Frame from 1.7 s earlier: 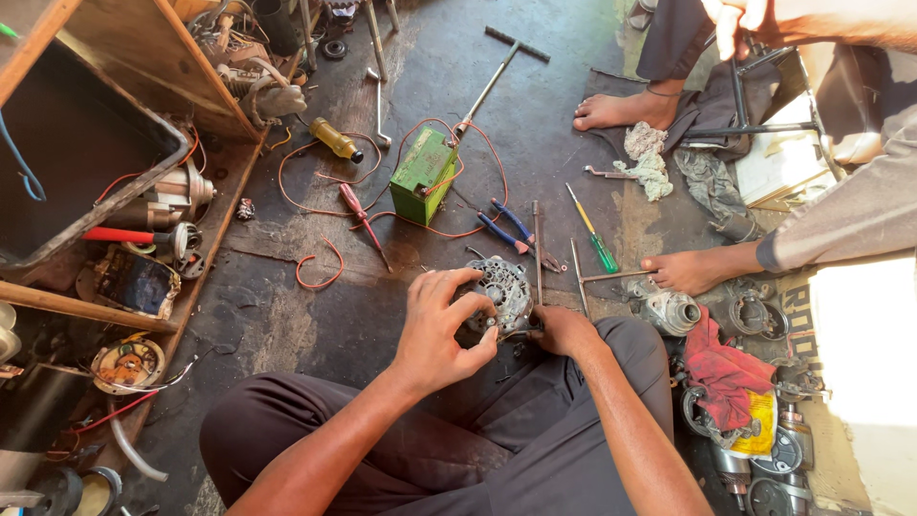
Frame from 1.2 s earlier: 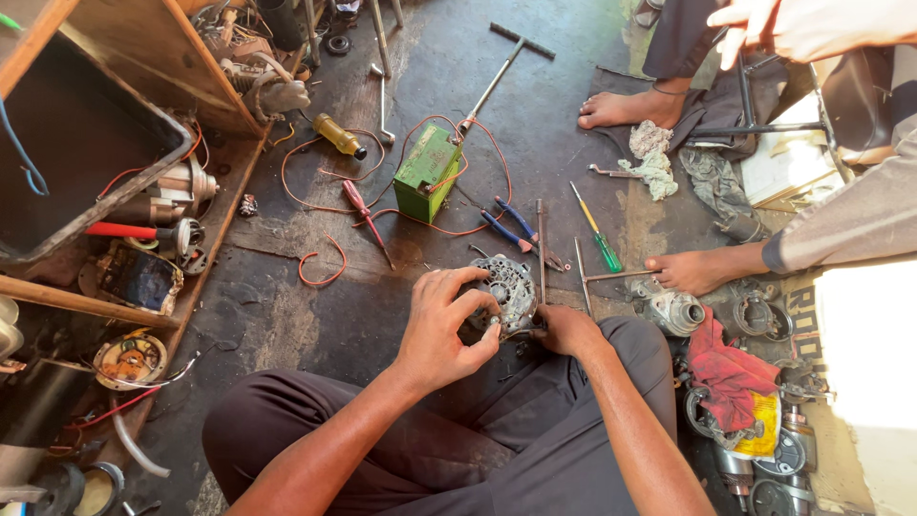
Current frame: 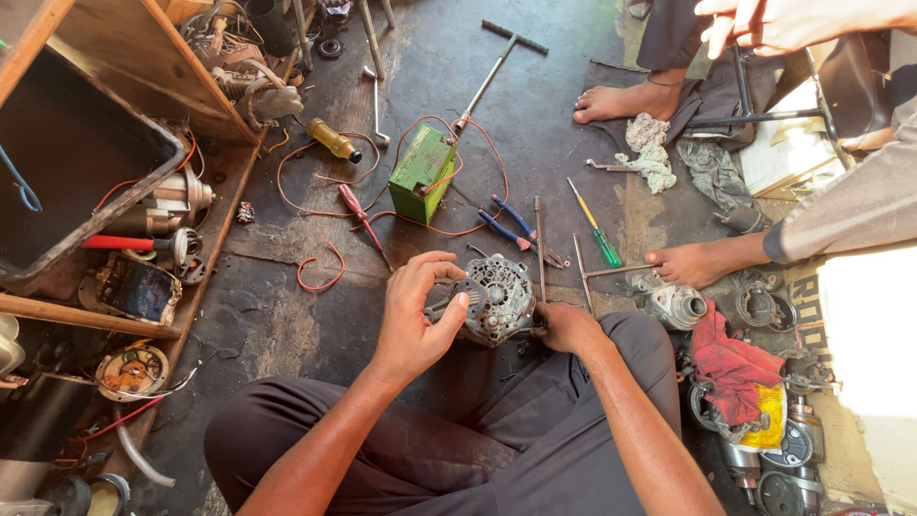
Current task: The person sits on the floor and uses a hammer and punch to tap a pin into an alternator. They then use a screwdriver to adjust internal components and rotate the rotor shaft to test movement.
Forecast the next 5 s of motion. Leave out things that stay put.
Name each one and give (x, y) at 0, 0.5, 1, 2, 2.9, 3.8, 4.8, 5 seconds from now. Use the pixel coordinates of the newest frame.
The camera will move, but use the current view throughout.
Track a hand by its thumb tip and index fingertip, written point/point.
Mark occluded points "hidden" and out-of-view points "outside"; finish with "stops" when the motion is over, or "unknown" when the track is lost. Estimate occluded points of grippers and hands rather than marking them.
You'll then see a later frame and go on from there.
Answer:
steel T-handle socket wrench: (540, 262) (543, 260) (643, 257) (518, 297) (500, 277) (440, 265) (543, 261) (542, 260)
left hand: (463, 300)/(458, 276) (466, 302)/(463, 279) (498, 343)/(498, 294) (505, 342)/(505, 305) (516, 346)/(503, 305) (515, 336)/(515, 308) (515, 334)/(508, 308) (527, 330)/(484, 319)
right hand: (528, 334)/(535, 317) (534, 333)/(533, 310) (697, 234)/(695, 248) (615, 238)/(591, 247) (683, 278)/(585, 258) (595, 352)/(562, 300) (635, 236)/(579, 231) (568, 277)/(597, 256)

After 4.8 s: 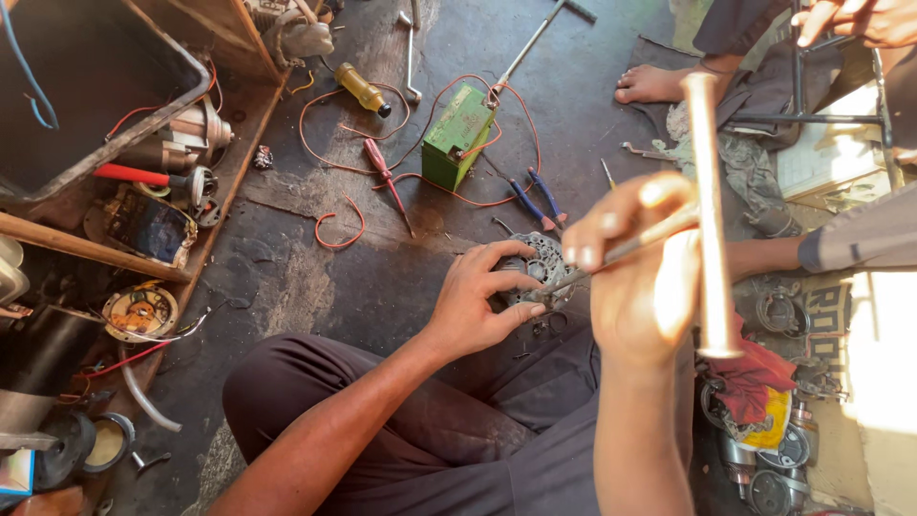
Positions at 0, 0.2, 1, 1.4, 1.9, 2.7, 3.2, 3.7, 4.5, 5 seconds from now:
steel T-handle socket wrench: (630, 247) (639, 246) (710, 248) (634, 265) (571, 240) (563, 237) stops
left hand: (539, 314)/(534, 287) (552, 311)/(509, 295) (525, 315)/(536, 294) (529, 313)/(525, 293) (548, 308)/(519, 296) (524, 322)/(499, 216) (522, 324)/(503, 221) (521, 324)/(501, 224) stops
right hand: (712, 229)/(643, 217) (632, 265)/(662, 245) (829, 229)/(789, 233) (691, 202)/(676, 198) (569, 229)/(561, 213) (543, 307)/(544, 284) (537, 308)/(540, 289) stops

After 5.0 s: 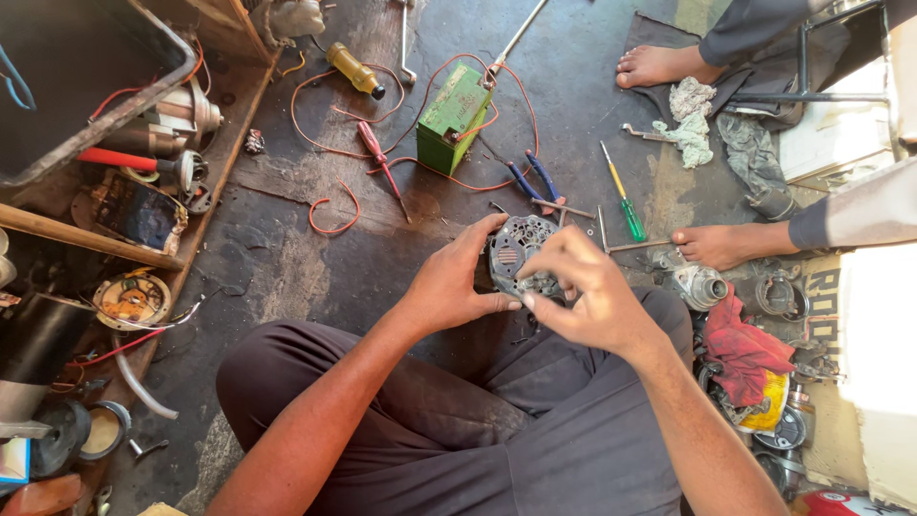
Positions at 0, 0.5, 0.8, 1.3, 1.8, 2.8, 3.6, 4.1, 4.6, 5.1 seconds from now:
left hand: (518, 308)/(502, 213) (517, 309)/(501, 214) (518, 308)/(501, 214) (517, 307)/(500, 213) (517, 308)/(501, 213) (516, 307)/(498, 211) (514, 308)/(498, 211) (514, 307)/(497, 212) (523, 300)/(524, 255) (525, 300)/(526, 264)

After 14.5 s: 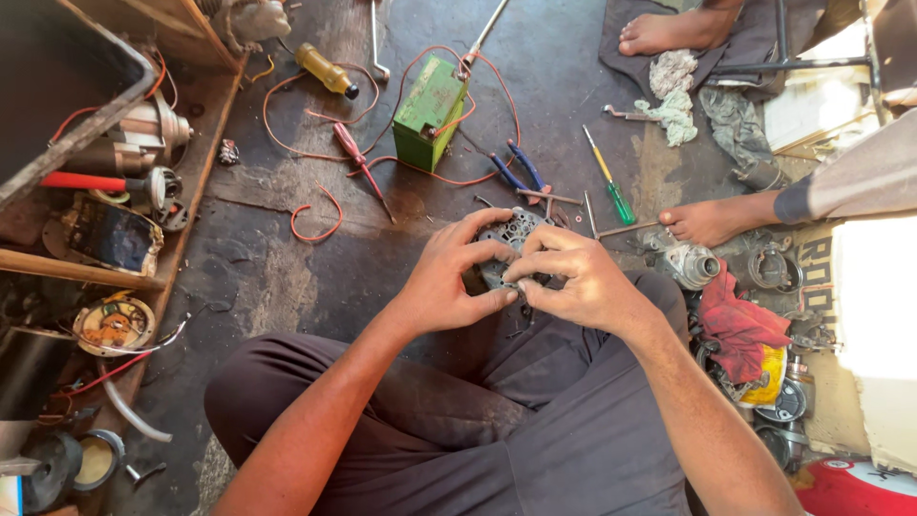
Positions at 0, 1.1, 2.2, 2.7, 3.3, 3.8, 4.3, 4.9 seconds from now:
steel T-handle socket wrench: (549, 209) (549, 209) (658, 235) (634, 241) (625, 241) (617, 231) (618, 232) (607, 238)
right hand: (522, 287)/(512, 274) (561, 228)/(557, 225) (727, 219)/(709, 229) (622, 244)/(621, 229) (583, 244)/(598, 228) (583, 242)/(595, 226) (583, 243)/(603, 230) (562, 248)/(582, 245)

